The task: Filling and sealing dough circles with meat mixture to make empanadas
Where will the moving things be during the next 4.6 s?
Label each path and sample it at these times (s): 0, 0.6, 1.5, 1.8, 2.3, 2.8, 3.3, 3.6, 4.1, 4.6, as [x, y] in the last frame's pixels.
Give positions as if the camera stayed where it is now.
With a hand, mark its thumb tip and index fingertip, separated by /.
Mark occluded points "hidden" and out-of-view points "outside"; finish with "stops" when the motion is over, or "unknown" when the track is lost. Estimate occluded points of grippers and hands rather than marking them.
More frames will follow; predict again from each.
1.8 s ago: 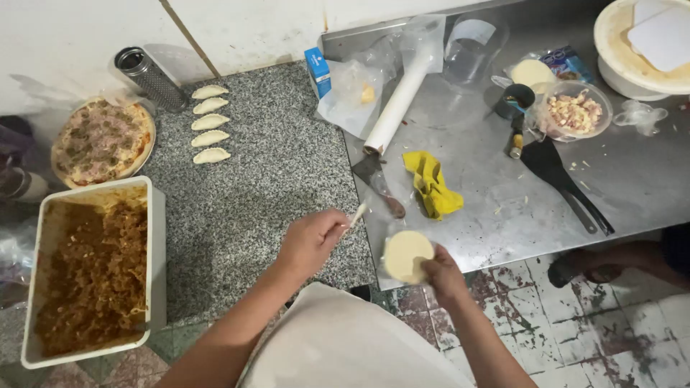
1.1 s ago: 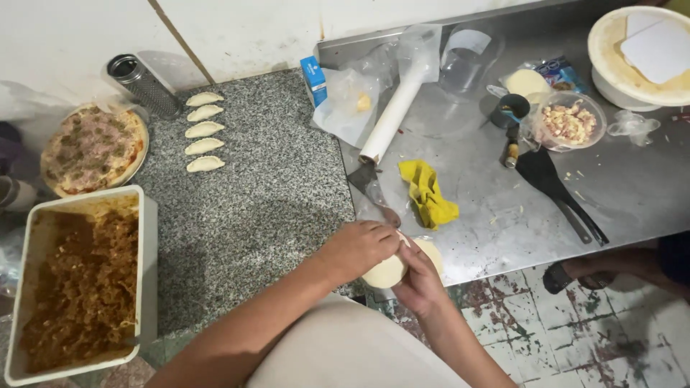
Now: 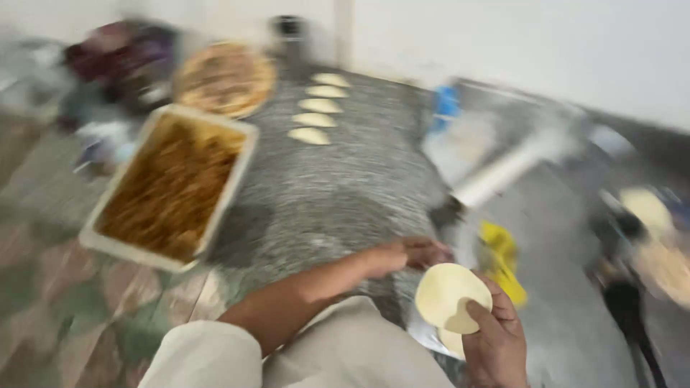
dough circle / empanada: [453, 296] [146, 302] [82, 263] [77, 264] [75, 265] [63, 264] stops
metal spoon: hidden [160, 260] [137, 231] [138, 218] [133, 224] [153, 236] [151, 232] [159, 244] [159, 233] [160, 247]
left hand: [443, 255]/[450, 253] [122, 307]/[140, 290] [49, 261]/[77, 241] [42, 268]/[70, 243] [39, 264]/[71, 242] [29, 258]/[62, 239] [35, 254]/[64, 239] [35, 256]/[67, 240] [32, 257]/[64, 240] [31, 259]/[60, 240]
right hand: [469, 303]/[474, 280] [186, 253]/[184, 245] [167, 242]/[147, 235] [159, 222]/[149, 219] [151, 225]/[146, 226] [172, 239]/[167, 240] [166, 240]/[166, 240] [174, 255]/[178, 255] [178, 240]/[173, 238] [177, 257]/[172, 257]

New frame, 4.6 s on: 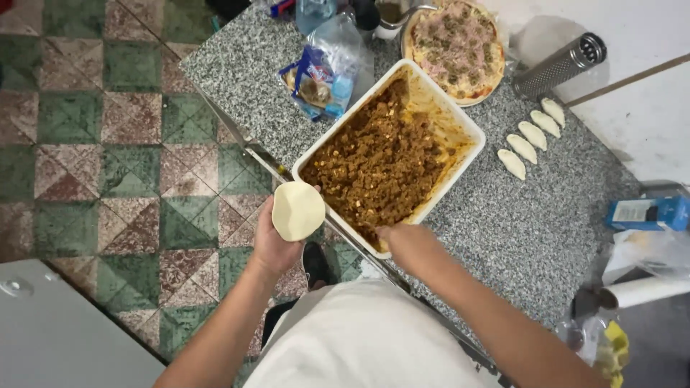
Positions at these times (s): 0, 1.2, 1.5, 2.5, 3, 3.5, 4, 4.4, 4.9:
dough circle / empanada: [298, 210] [345, 175] [373, 164] [374, 159] [381, 171] [380, 173] [374, 167] [349, 168] [395, 205]
metal spoon: [374, 228] [375, 177] [388, 165] [399, 190] [409, 182] [381, 195] [395, 192] [399, 202] hidden
left hand: [272, 192]/[299, 182] [324, 157]/[350, 150] [348, 146]/[374, 143] [352, 140]/[373, 140] [357, 147]/[383, 149] [355, 153]/[384, 155] [349, 148]/[376, 149] [325, 149]/[350, 149] [383, 174]/[406, 186]
right hand: [395, 251]/[382, 243] [394, 203]/[387, 187] [399, 204]/[394, 176] [414, 231]/[408, 206] [422, 225]/[412, 196] [396, 237]/[388, 211] [409, 228]/[402, 203] [421, 228]/[411, 213] [415, 199]/[409, 204]

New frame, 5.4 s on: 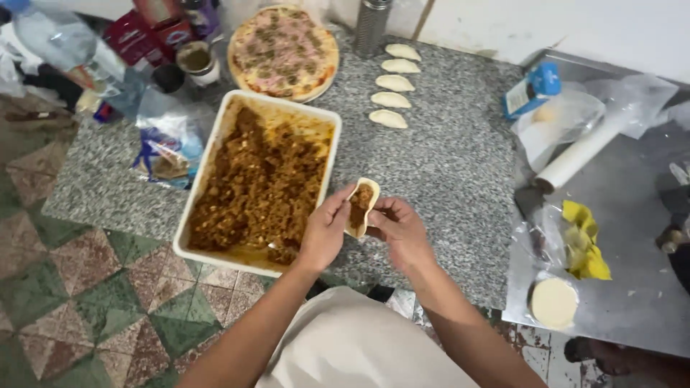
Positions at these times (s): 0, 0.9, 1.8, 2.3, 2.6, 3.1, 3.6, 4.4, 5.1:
dough circle / empanada: [361, 207] [472, 226] [490, 234] [494, 243] [496, 248] [494, 261] [493, 264] [479, 269] [471, 253]
left hand: [344, 202]/[352, 181] [465, 222]/[471, 212] [492, 242]/[488, 221] [494, 238]/[492, 229] [491, 235]/[494, 231] [498, 241]/[504, 238] [498, 242]/[504, 227] [499, 255]/[484, 258] [479, 232]/[474, 229]
right hand: [366, 213]/[373, 207] [496, 220]/[494, 227] [503, 228]/[504, 238] [501, 236]/[500, 241] [503, 240]/[503, 246] [496, 245]/[493, 246] [496, 246]/[497, 246] [488, 253]/[488, 246] [484, 245]/[489, 239]

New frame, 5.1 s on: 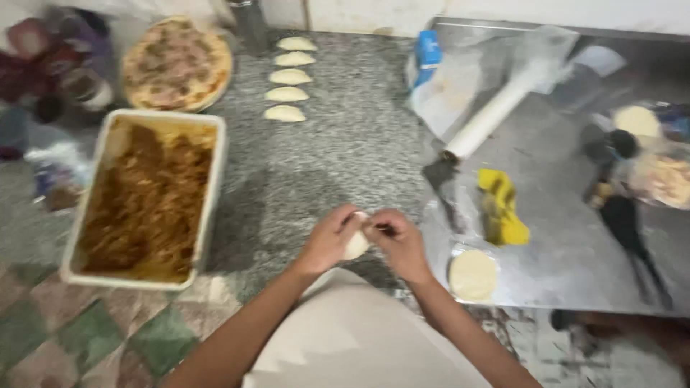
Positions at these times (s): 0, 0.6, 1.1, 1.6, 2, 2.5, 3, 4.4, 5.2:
dough circle / empanada: [357, 237] [356, 243] [356, 236] [359, 232] [358, 230] [354, 224] [353, 219] [348, 212] [318, 214]
left hand: [361, 215]/[364, 212] [356, 218]/[360, 221] [351, 209]/[353, 210] [367, 239]/[354, 211] [366, 240]/[352, 213] [367, 234]/[347, 202] [365, 237]/[344, 201] [362, 234]/[335, 200] [328, 221]/[314, 209]
right hand: [367, 227]/[373, 221] [364, 233]/[373, 226] [366, 230]/[376, 220] [371, 232]/[376, 228] [371, 233]/[378, 227] [364, 235]/[371, 231] [369, 232]/[375, 228] [364, 234]/[371, 233] [334, 230]/[344, 205]

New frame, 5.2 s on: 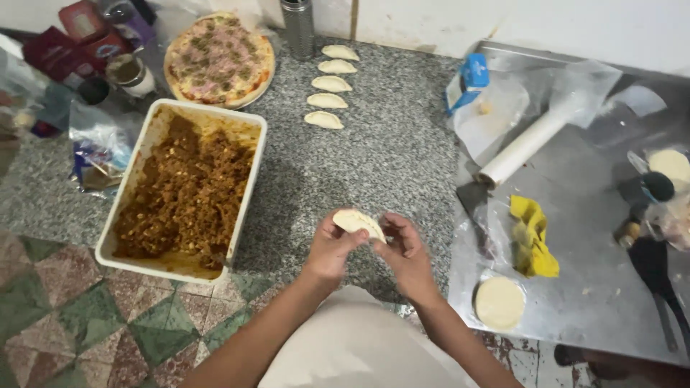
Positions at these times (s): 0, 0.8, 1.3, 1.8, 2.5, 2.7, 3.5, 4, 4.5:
dough circle / empanada: [359, 224] [319, 138] [326, 140] stops
dough circle: hidden hidden hidden hidden [503, 283] [494, 285] [502, 299] [507, 308] [609, 351]
stack of dough circles: [499, 303] [499, 303] [495, 296] [499, 303] [497, 287] [484, 289] [466, 299] [474, 301] [482, 303]
left hand: [368, 233]/[354, 219] [234, 259]/[240, 240] [273, 268]/[276, 250] [472, 310]/[500, 303] [498, 315]/[494, 313] [491, 306]/[485, 300] [524, 292]/[526, 292] [504, 303]/[517, 299] [490, 243]/[495, 240]
right hand: [375, 243]/[387, 219] [329, 141]/[334, 133] [491, 287]/[535, 282] [514, 292]/[519, 287] [545, 293]/[498, 275] [526, 294]/[486, 279] [502, 291]/[485, 279] [527, 301]/[518, 290] [653, 370]/[640, 354]

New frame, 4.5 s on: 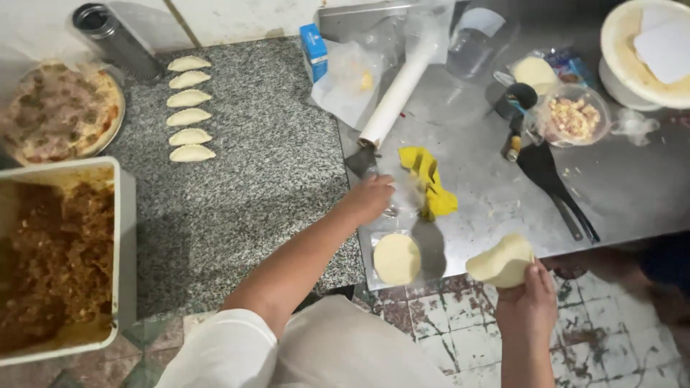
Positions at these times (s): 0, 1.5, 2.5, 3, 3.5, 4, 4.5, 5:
dough circle: [501, 262] outside [15, 306] [8, 314] [4, 355] [11, 352] [15, 309] [0, 315]
metal spoon: hidden [70, 325] [1, 309] [17, 303] [108, 324] [75, 340] outside outside
left hand: [385, 199]/[392, 195] outside outside/[0, 293] outside outside outside/[3, 337] outside/[3, 291] outside
right hand: [536, 266]/[528, 255] [95, 313]/[90, 316] [42, 319]/[14, 310] [44, 314]/[40, 297] [123, 313]/[130, 316] [80, 330]/[94, 327] [36, 332]/[12, 318] outside

